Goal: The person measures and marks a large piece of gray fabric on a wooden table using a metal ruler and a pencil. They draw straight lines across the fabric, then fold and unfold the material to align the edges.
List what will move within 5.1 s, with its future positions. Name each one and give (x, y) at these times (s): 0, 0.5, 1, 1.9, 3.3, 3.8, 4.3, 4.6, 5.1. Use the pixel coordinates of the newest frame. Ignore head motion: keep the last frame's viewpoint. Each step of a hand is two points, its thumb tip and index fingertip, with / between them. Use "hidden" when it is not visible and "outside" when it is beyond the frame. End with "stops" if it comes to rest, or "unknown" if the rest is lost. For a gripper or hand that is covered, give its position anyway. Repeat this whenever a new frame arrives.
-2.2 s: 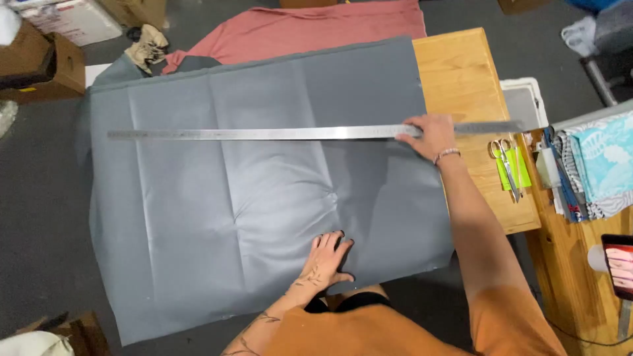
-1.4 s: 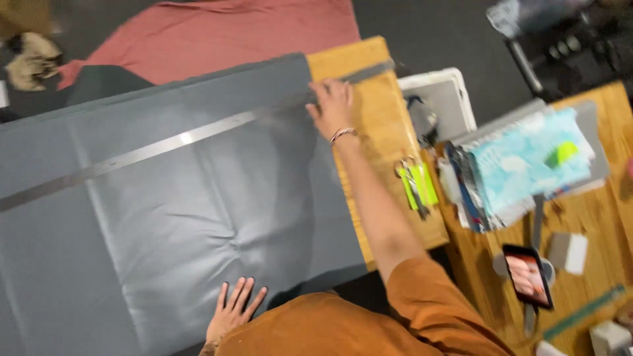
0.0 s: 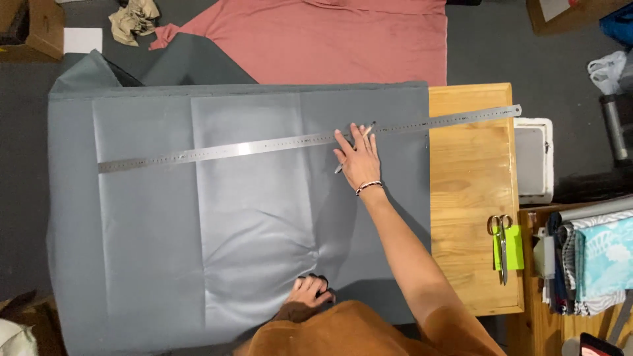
long metal ruler: (312, 140) (339, 132) (336, 126) (336, 121) (358, 122) (359, 120) (356, 121) (356, 121) (344, 121)
pencil: (356, 147) (398, 138) (404, 136) (408, 136) (402, 139) (402, 140) (397, 141) (398, 140) (391, 141)
left hand: (328, 297)/(330, 298) (245, 180)/(216, 161) (217, 139)/(182, 131) (220, 138)/(192, 133) (218, 124)/(178, 125) (232, 124)/(180, 124) stops
right hand: (337, 149)/(336, 133) (383, 129)/(394, 114) (389, 129)/(401, 115) (392, 130)/(403, 115) (388, 134)/(392, 123) (391, 135)/(392, 123) (390, 138)/(386, 124) (390, 137)/(387, 124) (391, 140)/(379, 124)

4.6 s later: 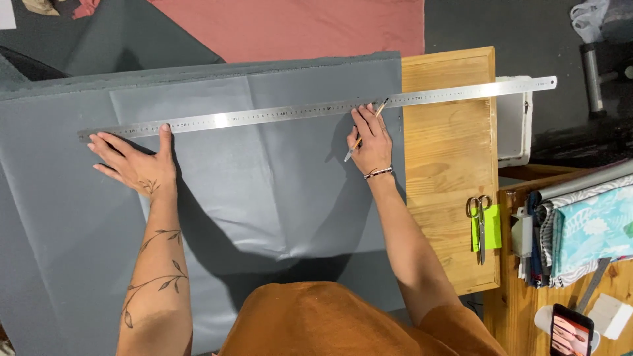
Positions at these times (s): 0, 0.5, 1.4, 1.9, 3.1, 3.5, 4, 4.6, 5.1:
long metal ruler: (316, 111) (302, 111) (296, 111) (295, 112) (304, 112) (283, 117) (299, 113) (292, 112) (299, 112)
left hand: (165, 124)/(98, 135) (166, 125)/(96, 136) (150, 126)/(94, 138) (145, 128)/(96, 138) (162, 132)/(101, 136) (158, 129)/(95, 138) (158, 132)/(99, 137) (169, 127)/(95, 137) (179, 127)/(96, 136)
right hand: (358, 126)/(353, 111) (358, 129)/(343, 113) (361, 125)/(365, 104) (362, 124)/(362, 104) (359, 125)/(359, 107) (359, 124)/(357, 106) (358, 125)/(357, 108) (362, 125)/(361, 107) (362, 126)/(362, 106)

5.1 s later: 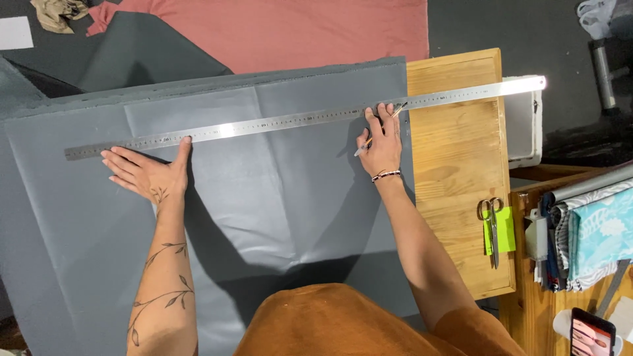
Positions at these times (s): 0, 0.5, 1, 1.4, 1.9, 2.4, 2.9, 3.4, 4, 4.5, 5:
long metal ruler: (305, 120) (303, 121) (280, 126) (269, 130) (216, 143) (203, 148) (225, 142) (263, 131) (292, 123) (299, 122) (304, 122)
pencil: (381, 130) (379, 131) (380, 127) (232, 136) (62, 140) (60, 142) (84, 140) (240, 128) (380, 100) (425, 93) (457, 97)
left hand: (189, 138)/(110, 149) (201, 140)/(115, 150) (203, 139)/(110, 149) (196, 144)/(110, 153) (150, 149)/(104, 140) (145, 152)/(106, 141) (179, 147)/(105, 153) (191, 146)/(106, 155) (201, 140)/(112, 150) stops
right hand: (368, 131)/(367, 111) (367, 131)/(367, 112) (367, 127)/(366, 110) (215, 112)/(209, 111) (52, 148)/(51, 142) (51, 150)/(47, 146) (79, 149)/(76, 144) (236, 135)/(231, 131) (374, 107)/(372, 102) (422, 99)/(417, 98) (450, 109)/(445, 107)

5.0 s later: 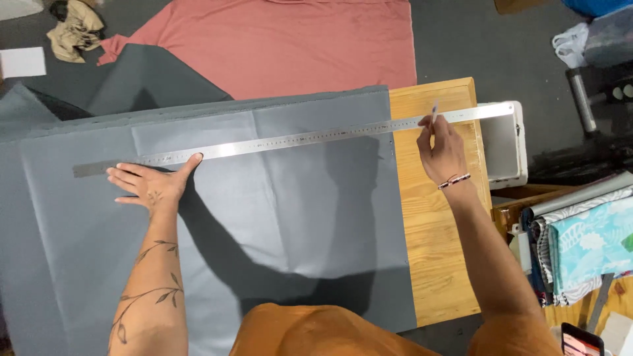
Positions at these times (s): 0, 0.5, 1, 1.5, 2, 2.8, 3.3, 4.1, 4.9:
long metal ruler: (295, 139) (301, 170) (280, 227) outside outside outside outside outside outside
pencil: (433, 119) (394, 118) (389, 119) (393, 215) (376, 261) (424, 313) (429, 342) (416, 332) (411, 310)
large gray fabric: (208, 227) (208, 227) (208, 227) (208, 227) (215, 226) (213, 251) (214, 262) (206, 257) (209, 249)
left hand: (200, 155)/(116, 168) (205, 276)/(178, 264) outside outside outside outside outside outside (172, 318)/(123, 302)
right hand: (427, 129)/(423, 127) (398, 135)/(399, 119) (394, 138)/(403, 128) (397, 225)/(399, 223) (375, 266)/(378, 259) (409, 319)/(418, 325) (409, 349)/(417, 344) (403, 340)/(408, 337) (405, 337)/(412, 300)

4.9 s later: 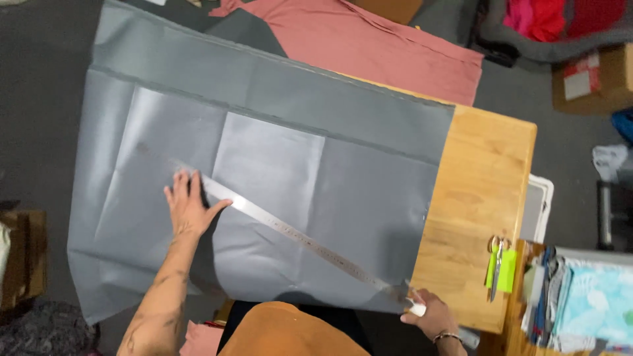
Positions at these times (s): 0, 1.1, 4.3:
long metal ruler: (280, 225) (295, 41) (366, 51)
pencil: (415, 298) (429, 115) (454, 131)
left hand: (230, 202)/(195, 173) (216, 57)/(169, 37) (211, 61)/(185, 53)
right hand: (404, 317)/(418, 291) (424, 124)/(426, 118) (439, 135)/(440, 118)

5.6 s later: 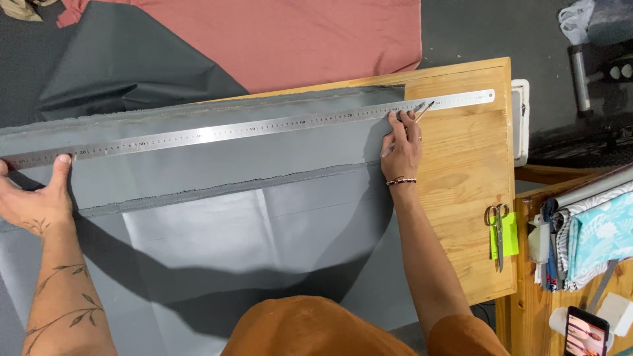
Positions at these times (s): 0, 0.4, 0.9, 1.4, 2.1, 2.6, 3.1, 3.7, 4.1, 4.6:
long metal ruler: (237, 131) (222, 132) (253, 132) (248, 130) (225, 131) (228, 131) (231, 131) (234, 131) (241, 134) (223, 137)
pencil: (409, 125) (405, 124) (404, 133) (404, 132) (410, 123) (411, 124) (410, 125) (404, 126) (408, 129) (294, 129)
left hand: (65, 155)/(11, 164) (64, 157)/outside (55, 160)/outside (57, 159)/outside (59, 154)/outside (59, 154)/outside (58, 155)/outside (81, 155)/outside (93, 156)/outside (94, 157)/outside
right hand: (396, 131)/(390, 113) (394, 134)/(388, 114) (395, 135)/(386, 118) (395, 133)/(386, 117) (396, 131)/(389, 115) (396, 132)/(390, 115) (395, 132)/(390, 116) (393, 136)/(386, 116) (393, 133)/(388, 117) (280, 127)/(274, 117)

